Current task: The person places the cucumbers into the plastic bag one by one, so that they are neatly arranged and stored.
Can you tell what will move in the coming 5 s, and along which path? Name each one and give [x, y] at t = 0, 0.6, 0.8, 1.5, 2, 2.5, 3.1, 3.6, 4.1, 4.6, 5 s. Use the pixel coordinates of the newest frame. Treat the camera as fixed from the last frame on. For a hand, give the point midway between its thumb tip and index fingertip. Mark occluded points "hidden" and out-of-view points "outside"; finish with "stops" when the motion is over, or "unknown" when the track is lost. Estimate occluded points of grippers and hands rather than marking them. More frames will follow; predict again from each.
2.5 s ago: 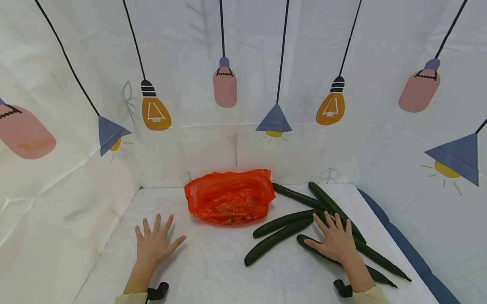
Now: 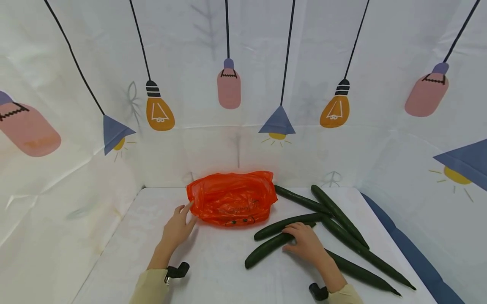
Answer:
curved green cucumber: [279, 240] [279, 240] [279, 240] [279, 240] [279, 240] [278, 240] [279, 239] [276, 239] [269, 235] [264, 227] [259, 220]
left hand: [192, 212] [199, 201] [201, 201] [202, 204] [201, 200] [201, 197] [201, 196] [203, 199] stops
right hand: [284, 243] [282, 243] [280, 243] [279, 245] [281, 243] [282, 242] [282, 243] [277, 244] [272, 240] [267, 230] [262, 224]

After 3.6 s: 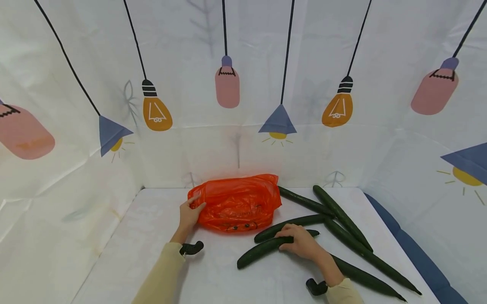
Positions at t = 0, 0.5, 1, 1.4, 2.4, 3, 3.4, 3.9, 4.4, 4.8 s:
curved green cucumber: [276, 242] [269, 238] [264, 230] [259, 222] [240, 201] [235, 194] stops
right hand: [278, 247] [272, 243] [267, 233] [262, 227] [241, 205] [235, 197] stops

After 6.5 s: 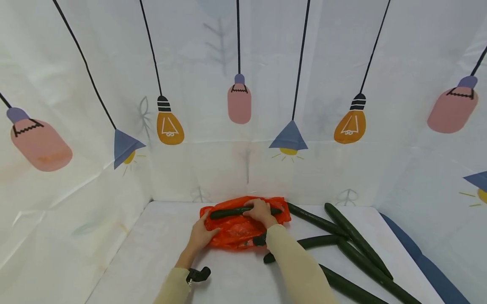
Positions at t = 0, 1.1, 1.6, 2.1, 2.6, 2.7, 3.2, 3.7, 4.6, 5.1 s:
thick green cucumber: [363, 295] [363, 295] [363, 295] [363, 295] [363, 295] [363, 295] [363, 295] [366, 294] [354, 284] [327, 254]
right hand: [243, 212] [259, 206] [285, 223] [317, 246] [342, 268] [345, 272] [354, 286] [358, 296] [341, 285] [317, 256]

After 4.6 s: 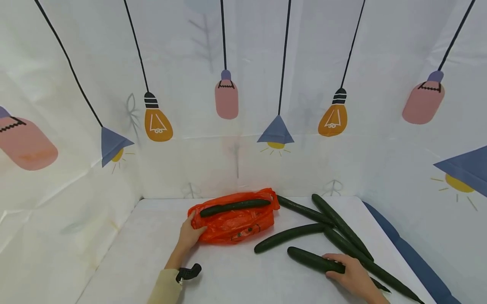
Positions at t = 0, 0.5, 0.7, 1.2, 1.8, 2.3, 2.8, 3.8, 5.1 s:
thick green cucumber: [337, 267] [312, 240] [302, 231] [282, 214] [260, 200] [247, 196] [242, 202] [239, 209] [237, 212]
right hand: [326, 269] [304, 243] [294, 234] [274, 217] [253, 203] [241, 200] [237, 204] [235, 212] [233, 215]

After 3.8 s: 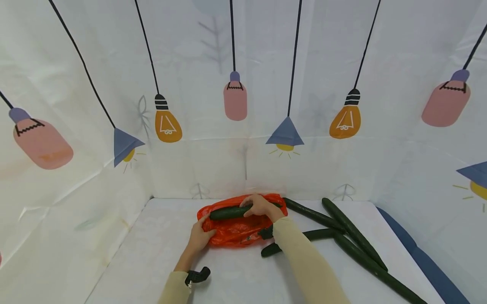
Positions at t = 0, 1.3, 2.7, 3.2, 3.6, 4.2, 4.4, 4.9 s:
right hand: [242, 214] [240, 217] [240, 218] [240, 217] [249, 206] [277, 211] [285, 217] [305, 228]

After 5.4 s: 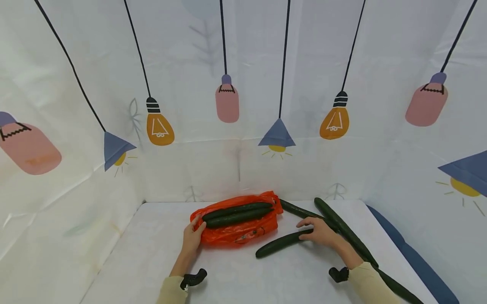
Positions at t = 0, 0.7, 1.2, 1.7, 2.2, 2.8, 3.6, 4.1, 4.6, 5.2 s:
slender green cucumber: [294, 237] [293, 237] [294, 236] [288, 231] [276, 220] [257, 210] [242, 209] [244, 214] [247, 219] [246, 222]
right hand: [300, 235] [296, 241] [295, 240] [291, 234] [280, 223] [264, 210] [244, 211] [244, 216] [247, 222] [246, 226]

